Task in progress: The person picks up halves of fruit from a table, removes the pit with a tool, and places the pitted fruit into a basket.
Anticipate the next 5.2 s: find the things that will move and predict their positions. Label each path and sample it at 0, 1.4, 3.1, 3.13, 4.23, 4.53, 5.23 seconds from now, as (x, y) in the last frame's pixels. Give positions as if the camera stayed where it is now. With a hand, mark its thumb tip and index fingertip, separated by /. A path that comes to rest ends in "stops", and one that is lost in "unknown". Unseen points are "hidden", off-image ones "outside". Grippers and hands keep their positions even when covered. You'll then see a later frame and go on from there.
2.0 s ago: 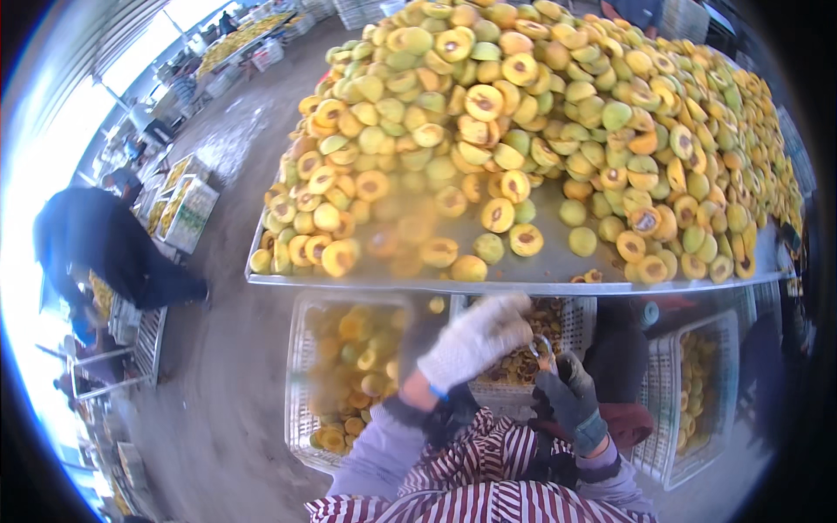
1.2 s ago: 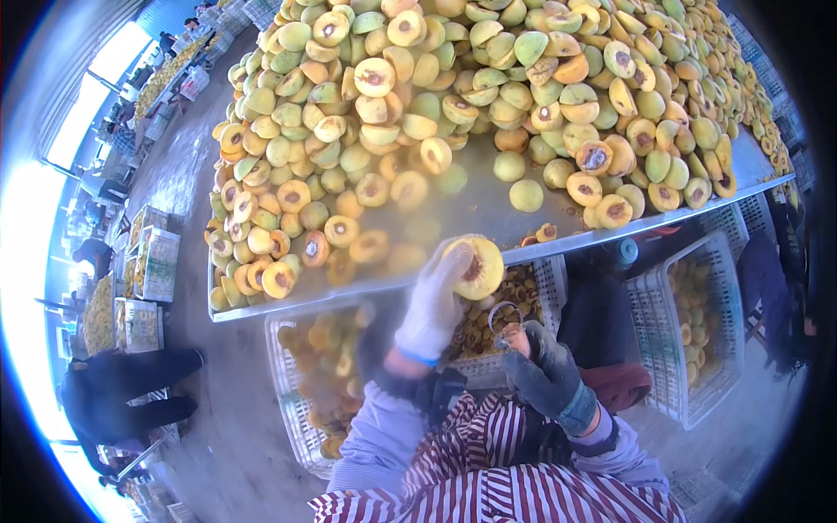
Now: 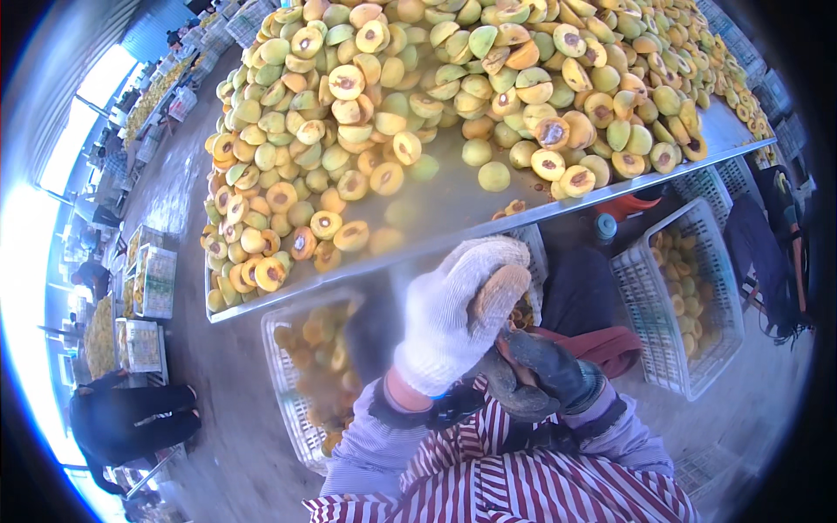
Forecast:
metal loop pitting tool: (507, 350) (505, 357) (479, 337) (481, 337) (513, 311) (525, 306) (491, 335)
yellow-green peach half: (403, 213) (403, 213) (468, 314) (469, 315) (461, 311) (480, 326) (467, 321)
left hand: (519, 276)/(512, 254) (443, 257)/(492, 262) (436, 288)/(472, 277) (441, 288)/(473, 276) (440, 296)/(457, 272) (476, 316)/(477, 300) (438, 302)/(455, 279)
right hand: (511, 344)/(491, 386) (526, 368)/(487, 375) (477, 357)/(475, 371) (477, 357)/(474, 372) (495, 339)/(492, 333) (500, 339)/(508, 314) (482, 360)/(475, 346)

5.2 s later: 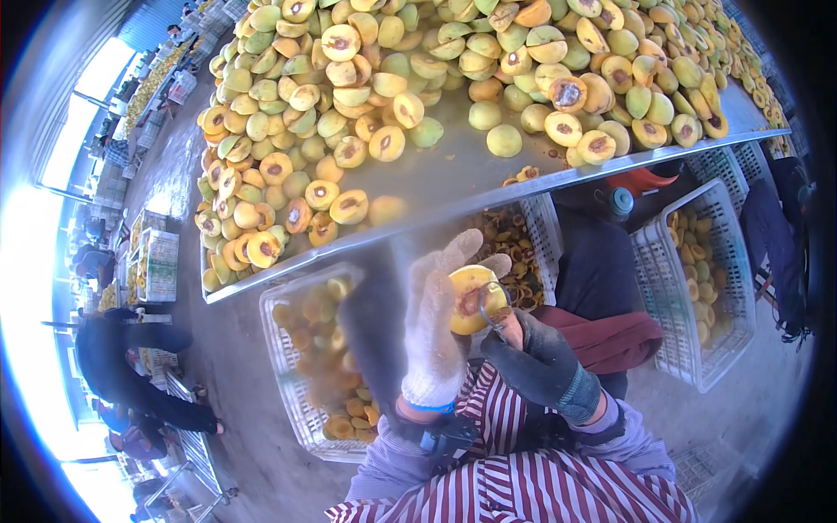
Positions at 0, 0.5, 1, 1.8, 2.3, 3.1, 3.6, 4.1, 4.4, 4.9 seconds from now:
metal loop pitting tool: (501, 315) (507, 330) (512, 359) (518, 344) (527, 310) (492, 288) (483, 293) (496, 309) (489, 317) (498, 323)
yellow-green peach half: (473, 299) (494, 300) (502, 305) (516, 315) (328, 297) hidden hidden hidden hidden hidden
orange-yellow peach half: (387, 211) (387, 211) (387, 211) (387, 211) (387, 211) (429, 203) (452, 263) (470, 280) (461, 276) (487, 294)
left hand: (439, 276)/(460, 250) (471, 303)/(479, 271) (526, 311)/(528, 289) (505, 277)/(539, 285) (345, 283)/(346, 267) (432, 201)/(429, 176) (415, 237)/(458, 222) (454, 245)/(474, 233) (464, 260)/(472, 240) (460, 269)/(476, 248)
right hand: (491, 343)/(483, 327) (482, 360)/(478, 362) (505, 381)/(484, 388) (526, 370)/(497, 396) (538, 353)/(547, 375) (474, 320)/(489, 343) (463, 319)/(457, 316) (469, 345)/(466, 348) (463, 358)/(457, 356) (471, 361)/(466, 358)

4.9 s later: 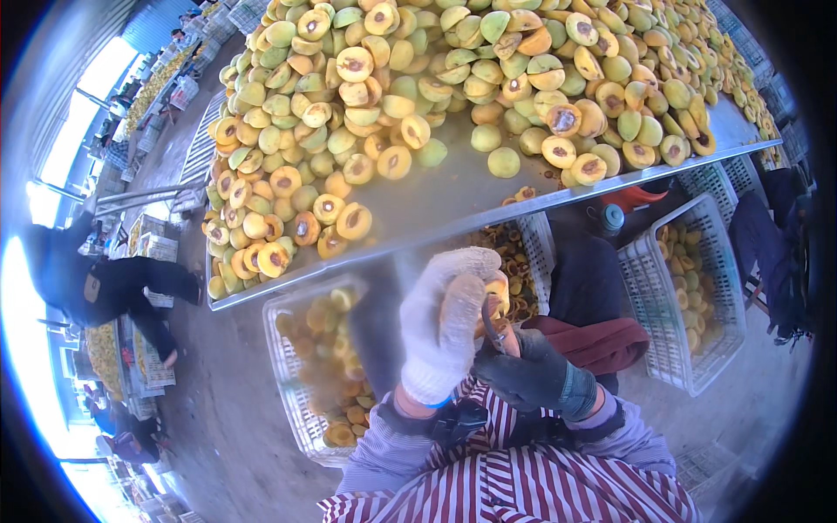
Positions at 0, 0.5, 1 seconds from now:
metal loop pitting tool: (500, 328) (512, 319) (526, 322)
orange-yellow peach half: (492, 301) (511, 302) hidden
left hand: (469, 280)/(482, 262) (491, 266)/(515, 263) (530, 268)/(530, 243)

